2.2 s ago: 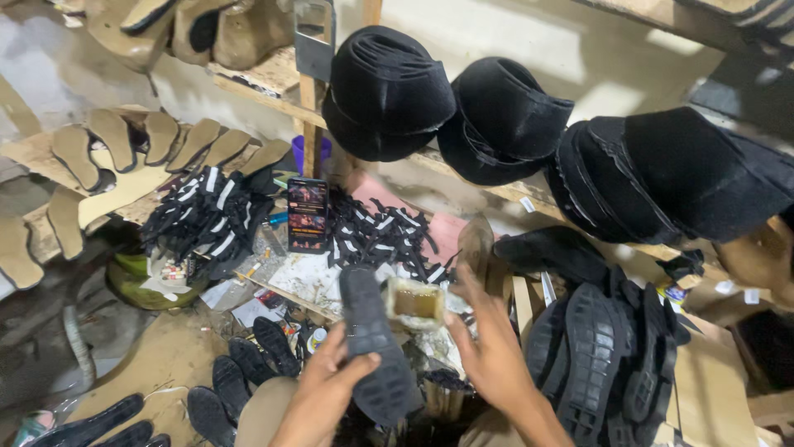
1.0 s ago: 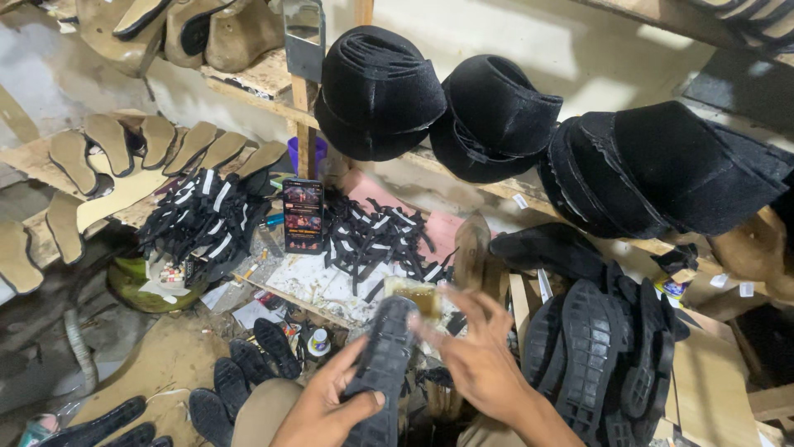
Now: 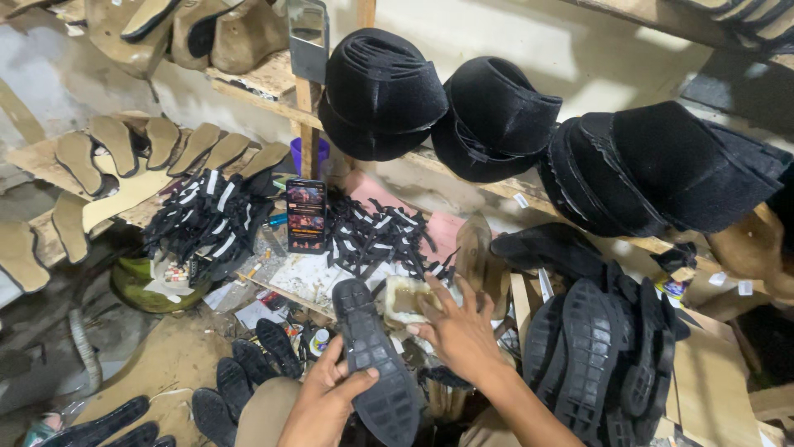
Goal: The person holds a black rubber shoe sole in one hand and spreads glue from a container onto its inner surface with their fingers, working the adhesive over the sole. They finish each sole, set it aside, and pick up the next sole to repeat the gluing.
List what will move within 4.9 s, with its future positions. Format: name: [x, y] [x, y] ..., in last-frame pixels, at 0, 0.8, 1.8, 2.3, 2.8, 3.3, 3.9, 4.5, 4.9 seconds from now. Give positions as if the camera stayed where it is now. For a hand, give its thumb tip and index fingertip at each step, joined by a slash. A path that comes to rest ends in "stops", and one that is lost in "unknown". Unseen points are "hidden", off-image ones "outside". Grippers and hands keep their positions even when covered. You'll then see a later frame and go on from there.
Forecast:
black rubber shoe sole: [376, 363] [392, 362] [334, 313] [324, 297] [326, 274] [404, 357] [356, 341] [346, 343] [343, 340]
left hand: [373, 374]/[365, 327] [389, 373]/[391, 326] [349, 324]/[325, 293] [353, 324]/[339, 277] [338, 288]/[306, 246] [402, 323]/[410, 294] [345, 309]/[348, 288] [320, 305]/[317, 293] [349, 334]/[332, 297]
right hand: [416, 331]/[418, 300] [431, 353]/[397, 332] [426, 391]/[394, 369] [413, 369]/[388, 336] [434, 328]/[438, 312] [450, 313]/[411, 287] [424, 325]/[378, 312] [374, 363]/[388, 280] [386, 361]/[392, 281]

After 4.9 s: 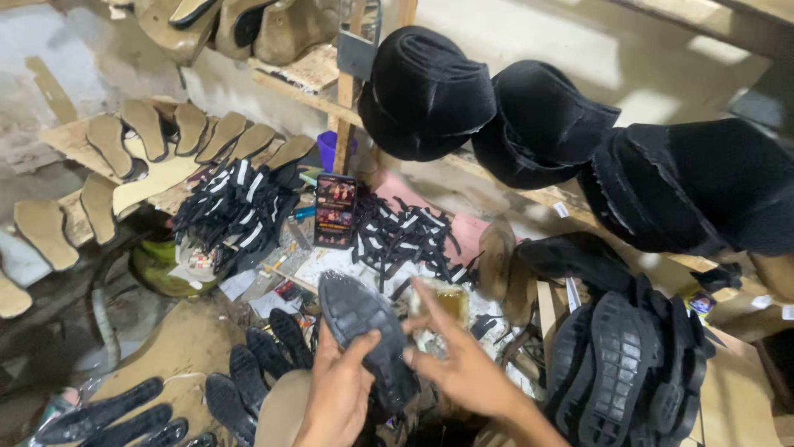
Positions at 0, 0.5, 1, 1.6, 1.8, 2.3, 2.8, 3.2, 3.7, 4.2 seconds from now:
black rubber shoe sole: [367, 338] [383, 347] [395, 350] [419, 380] [418, 380] [380, 356] [391, 354] [406, 356] [416, 367] [411, 381]
left hand: [374, 332]/[356, 294] [389, 346]/[384, 301] [396, 341]/[390, 293] [424, 390]/[423, 316] [422, 390]/[422, 313] [331, 317]/[386, 306] [345, 324]/[397, 304] [362, 336]/[417, 322] [379, 341]/[417, 324] [366, 326]/[421, 323]
right hand: [409, 361]/[417, 281] [453, 333]/[458, 323] [457, 376]/[418, 380] [491, 334]/[443, 303] [493, 348]/[441, 316] [417, 369]/[437, 316] [452, 315]/[457, 318] [476, 367]/[423, 346] [486, 361]/[429, 324] [470, 397]/[405, 385]

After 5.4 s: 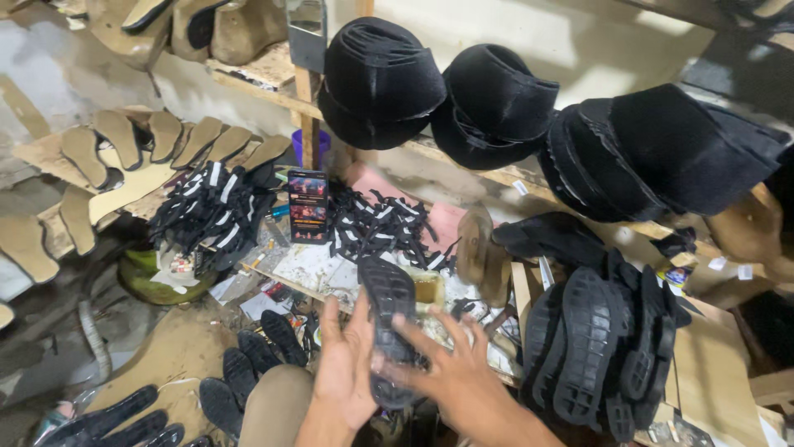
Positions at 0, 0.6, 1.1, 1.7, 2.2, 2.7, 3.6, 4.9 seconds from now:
black rubber shoe sole: [390, 329] [271, 319] outside hidden hidden hidden hidden hidden
black rubber shoe sole: [588, 344] [588, 344] [588, 344] [588, 344] [588, 344] [586, 340] [357, 352] [389, 336]
left hand: [331, 295]/[386, 276] [198, 305]/[246, 288] outside/[76, 439] [63, 416]/[83, 410] [269, 300]/[268, 296] [523, 370]/[520, 355] [362, 363]/[361, 331] [386, 315]/[398, 314]
right hand: [440, 375]/[373, 366] [463, 364]/[447, 324] [464, 370]/[460, 327] [464, 396]/[461, 353] [539, 363]/[566, 319] [555, 375]/[625, 340] [429, 295]/[426, 283] [431, 334]/[413, 296]

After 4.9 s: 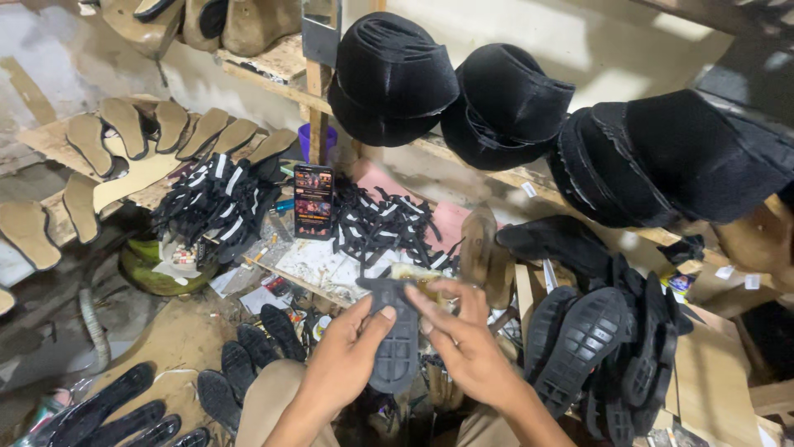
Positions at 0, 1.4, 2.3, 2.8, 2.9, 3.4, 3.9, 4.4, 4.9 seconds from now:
black rubber shoe sole: [392, 335] [369, 282] [396, 343] [386, 334] [389, 334] [375, 346] [383, 359] [389, 365] [377, 354]
left hand: [389, 313]/[400, 313] [389, 291]/[359, 277] [403, 305]/[387, 261] [388, 296]/[378, 266] [381, 289]/[373, 266] [379, 340]/[377, 308] [385, 352]/[379, 312] [393, 364]/[392, 315] [373, 334]/[375, 303]
right hand: [434, 334]/[416, 296] [443, 355]/[410, 329] [457, 328]/[412, 297] [426, 341]/[444, 269] [408, 351]/[438, 275] [422, 302]/[424, 288] [441, 335]/[406, 315] [455, 335]/[402, 310] [445, 348]/[394, 340]

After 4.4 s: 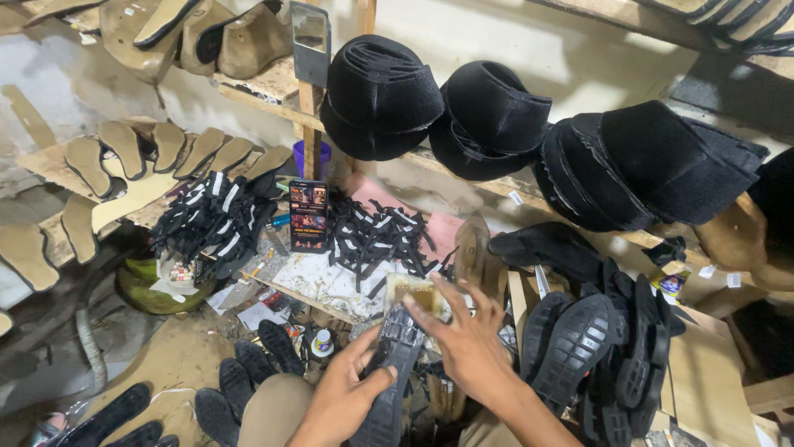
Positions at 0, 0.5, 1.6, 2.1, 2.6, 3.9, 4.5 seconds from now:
black rubber shoe sole: [387, 375] [375, 364] [388, 360] [366, 346] [384, 347] [364, 315] [346, 284]
left hand: [391, 374]/[389, 326] [370, 344]/[371, 314] [383, 356]/[383, 314] [366, 339]/[360, 311] [383, 345]/[377, 302] [371, 324]/[352, 291] [360, 315]/[349, 264]
right hand: [451, 343]/[398, 319] [442, 356]/[391, 349] [424, 344]/[393, 333] [412, 318]/[412, 294] [422, 333]/[396, 313] [435, 346]/[398, 326] [420, 328]/[413, 298]

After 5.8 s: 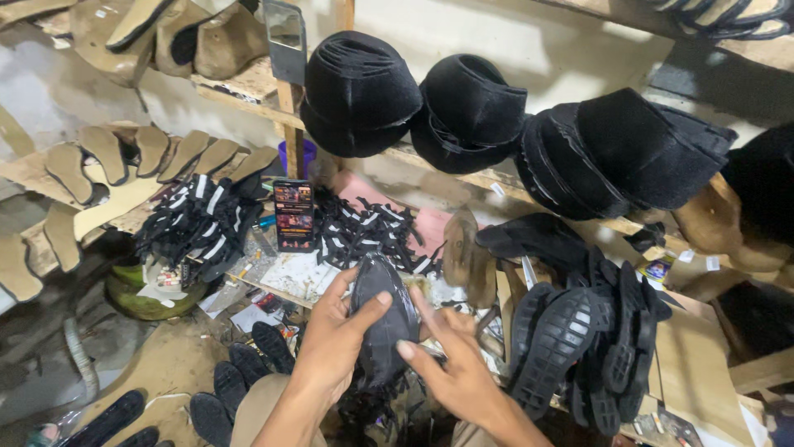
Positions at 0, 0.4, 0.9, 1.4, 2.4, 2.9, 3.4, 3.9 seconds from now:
black rubber shoe sole: [383, 323] [357, 331] [357, 345] [364, 353] [379, 359] [358, 357] [331, 337] [341, 352]
left hand: [384, 298]/[381, 273] [359, 337]/[350, 299] [356, 334]/[351, 294] [360, 344]/[353, 296] [379, 366]/[367, 299] [356, 354]/[343, 296] [321, 322]/[306, 292] [278, 326]/[322, 297]
right hand: [411, 346]/[413, 294] [412, 327]/[415, 294] [421, 348]/[378, 339] [427, 325]/[382, 313] [436, 321]/[381, 301] [427, 336]/[367, 327] [383, 345]/[382, 291] [394, 361]/[330, 340]

